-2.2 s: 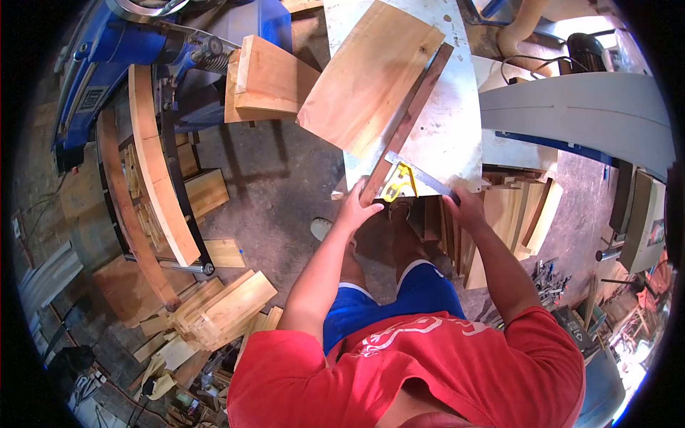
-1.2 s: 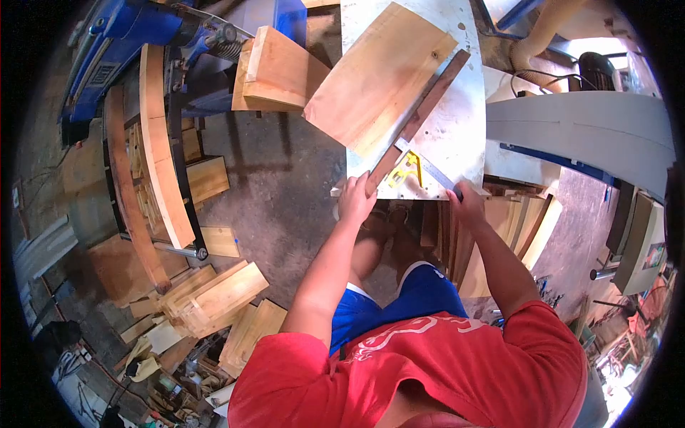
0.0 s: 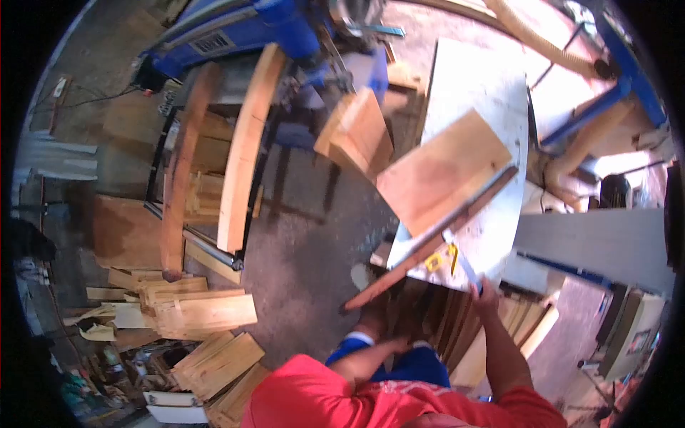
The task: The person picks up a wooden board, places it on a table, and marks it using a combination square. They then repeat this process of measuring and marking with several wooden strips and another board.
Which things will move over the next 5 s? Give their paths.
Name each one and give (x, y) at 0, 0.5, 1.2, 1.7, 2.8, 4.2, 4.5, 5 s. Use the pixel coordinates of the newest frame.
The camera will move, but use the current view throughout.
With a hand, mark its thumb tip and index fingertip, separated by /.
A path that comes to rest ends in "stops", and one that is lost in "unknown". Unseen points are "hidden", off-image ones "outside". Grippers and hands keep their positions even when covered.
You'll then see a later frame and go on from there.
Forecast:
yellow combination square: (449, 255) (453, 267) (424, 301) (317, 271) (497, 95) (425, 234) (396, 231) (306, 291)
left hand: (412, 345)/(412, 338) (395, 339)/(392, 334) (315, 362)/(315, 365) (249, 356)/(254, 350) (264, 311)/(267, 304) (304, 329)/(309, 332) (306, 350)/(310, 351) (253, 376)/(265, 367)
right hand: (473, 286)/(480, 282) (475, 297)/(483, 298) (452, 330)/(460, 317) (344, 311)/(355, 327) (502, 145)/(509, 159) (462, 276)/(464, 271) (443, 260)/(447, 254) (333, 283)/(338, 271)

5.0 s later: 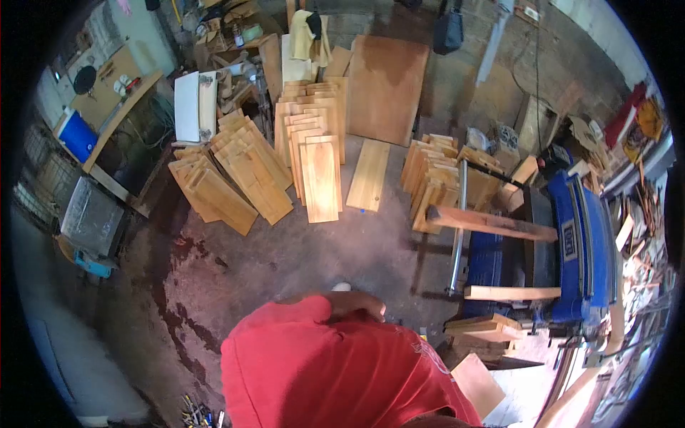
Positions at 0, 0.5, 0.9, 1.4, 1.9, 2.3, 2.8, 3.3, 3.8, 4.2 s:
yellow combination square: (423, 333) (363, 273) (334, 241) (352, 250) (426, 287) (445, 318) (427, 295) (507, 313) (520, 308) (519, 306)
left hand: (384, 324)/(379, 322) (309, 272)/(304, 275) (292, 277)/(290, 282) (295, 246)/(294, 250) (439, 265)/(440, 268) (452, 303)/(447, 306) (428, 282)/(428, 286) (461, 270)/(463, 272) (522, 291)/(523, 288) (514, 291)/(517, 289)
right hand: (439, 356)/(444, 356) (398, 282)/(404, 280) (373, 257)/(380, 253) (382, 273)/(391, 268) (428, 331)/(434, 326) (427, 357)/(432, 356) (420, 310)/(428, 310) (504, 325)/(505, 328) (521, 320)/(521, 319) (521, 317)/(522, 316)

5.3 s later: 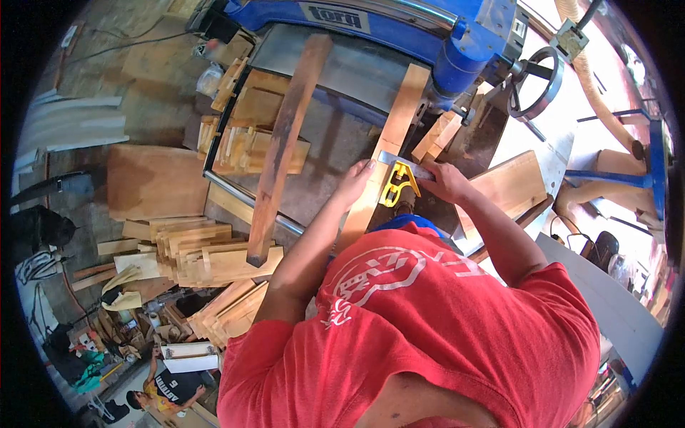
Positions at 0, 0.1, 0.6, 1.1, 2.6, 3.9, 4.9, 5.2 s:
yellow combination square: (402, 172) (402, 174) (401, 180) (389, 184) (367, 197) (288, 323) (294, 296) (293, 297)
light wooden strip: (386, 151) (386, 152) (388, 150) (374, 159) (346, 177) (265, 313) (260, 310) (260, 302)
left hand: (374, 165)/(377, 161) (378, 167)/(378, 165) (383, 161)/(377, 161) (370, 177)/(364, 182) (344, 198)/(335, 198) (273, 326)/(271, 318) (274, 324)/(265, 316) (275, 317)/(262, 307)
right hand: (420, 183)/(423, 170) (419, 182)/(421, 170) (416, 182)/(415, 176) (404, 189)/(409, 183) (386, 201)/(390, 194) (304, 322)/(301, 318) (313, 294)/(315, 286) (314, 296)/(314, 289)

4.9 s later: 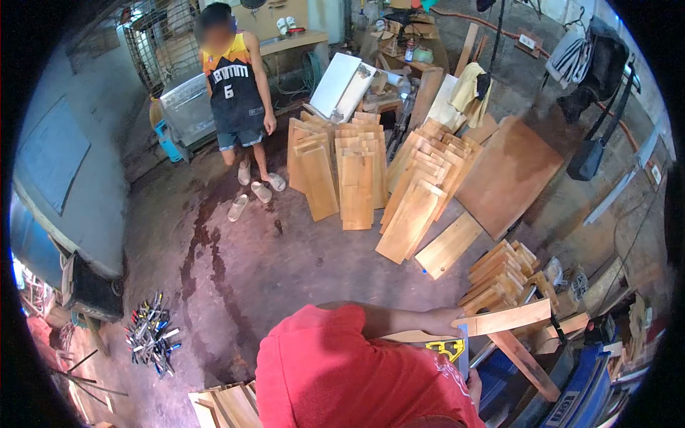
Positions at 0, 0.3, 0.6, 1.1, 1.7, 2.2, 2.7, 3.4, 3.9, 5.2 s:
yellow combination square: (456, 350) (459, 350) (458, 345) (455, 337) (465, 338) (459, 339) (458, 337) (484, 362) (530, 397) (537, 407)
light wooden strip: (474, 325) (478, 328) (476, 323) (471, 317) (477, 316) (473, 316) (471, 314) (491, 334) (521, 363) (526, 376)
left hand: (461, 336)/(460, 319) (464, 338)/(467, 319) (465, 335)/(465, 316) (461, 327)/(459, 312) (468, 326)/(465, 310) (463, 326)/(460, 309) (460, 324)/(456, 310) (484, 345)/(480, 330) (512, 374)/(512, 359) (513, 377)/(519, 372)
right hand: (459, 374)/(460, 374) (460, 376)/(461, 375) (460, 373)/(461, 372) (465, 362)/(462, 364) (467, 368)/(467, 366) (462, 365)/(464, 364) (461, 362)/(459, 366) (483, 378)/(479, 384) (509, 404)/(504, 404) (509, 412)/(502, 413)

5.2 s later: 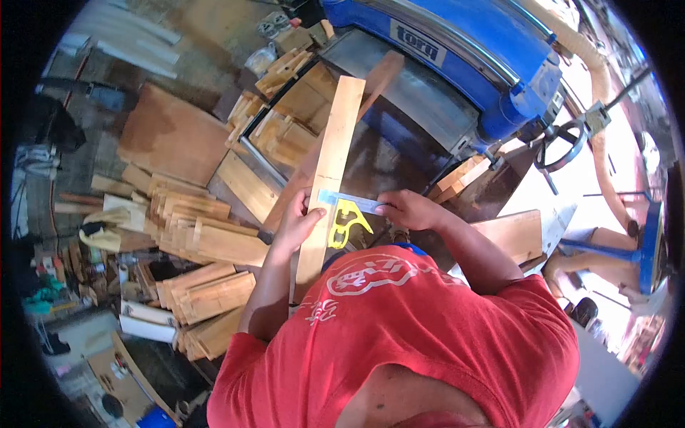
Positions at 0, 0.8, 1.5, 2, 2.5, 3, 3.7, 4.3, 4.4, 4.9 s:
yellow combination square: (351, 211) (480, 218) (498, 203) (487, 190) (485, 186) (507, 214) (507, 245) stops
light wooden strip: (327, 178) (395, 153) (410, 155) (395, 165) (390, 157) (387, 162) (409, 169) (406, 161) (404, 158) (407, 148)
left hand: (323, 210)/(320, 193) (392, 167)/(391, 140) (408, 171)/(408, 139) (385, 156)/(406, 171) (375, 142)/(402, 156) (384, 169)/(379, 159) (399, 188)/(394, 189) (389, 209)/(384, 192) (384, 203)/(381, 187) (385, 190)/(382, 171)
right hand: (378, 210)/(383, 212) (486, 237)/(481, 246) (506, 220)/(504, 230) (496, 206)/(494, 216) (495, 202)/(494, 212) (509, 227)/(503, 232) (562, 205)/(559, 198) (589, 145)/(592, 141) (576, 172)/(580, 164) (545, 178)/(550, 173)

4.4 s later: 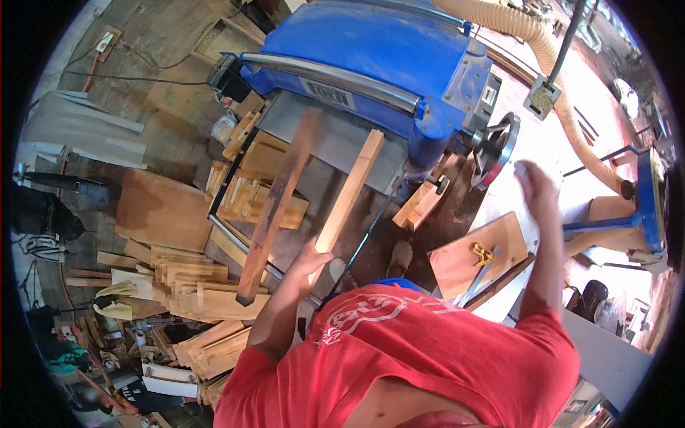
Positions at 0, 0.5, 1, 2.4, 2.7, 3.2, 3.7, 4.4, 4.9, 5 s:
light wooden strip: (342, 209) (341, 200) (338, 202) (342, 199) (347, 196) (354, 198) stops
reddish-brown wooden strip with dark stain: (276, 203) (276, 203) (276, 203) (276, 203) (276, 203) (276, 203) (290, 170) (279, 162) (290, 143) (289, 145)
left hand: (331, 256)/(327, 241) (327, 245)/(323, 227) (324, 245)/(321, 229) (325, 243)/(322, 225) (340, 227)/(335, 208) (324, 203)/(307, 184) (274, 223)/(258, 199) (260, 213)/(249, 192) (274, 184)/(263, 169) (270, 188)/(259, 174)
right hand: (517, 175)/(521, 164) (490, 189)/(496, 182) (511, 145)/(514, 142) (494, 190)/(495, 180) (523, 172)/(521, 162) (495, 197)/(494, 187) (494, 196)/(494, 189) stops

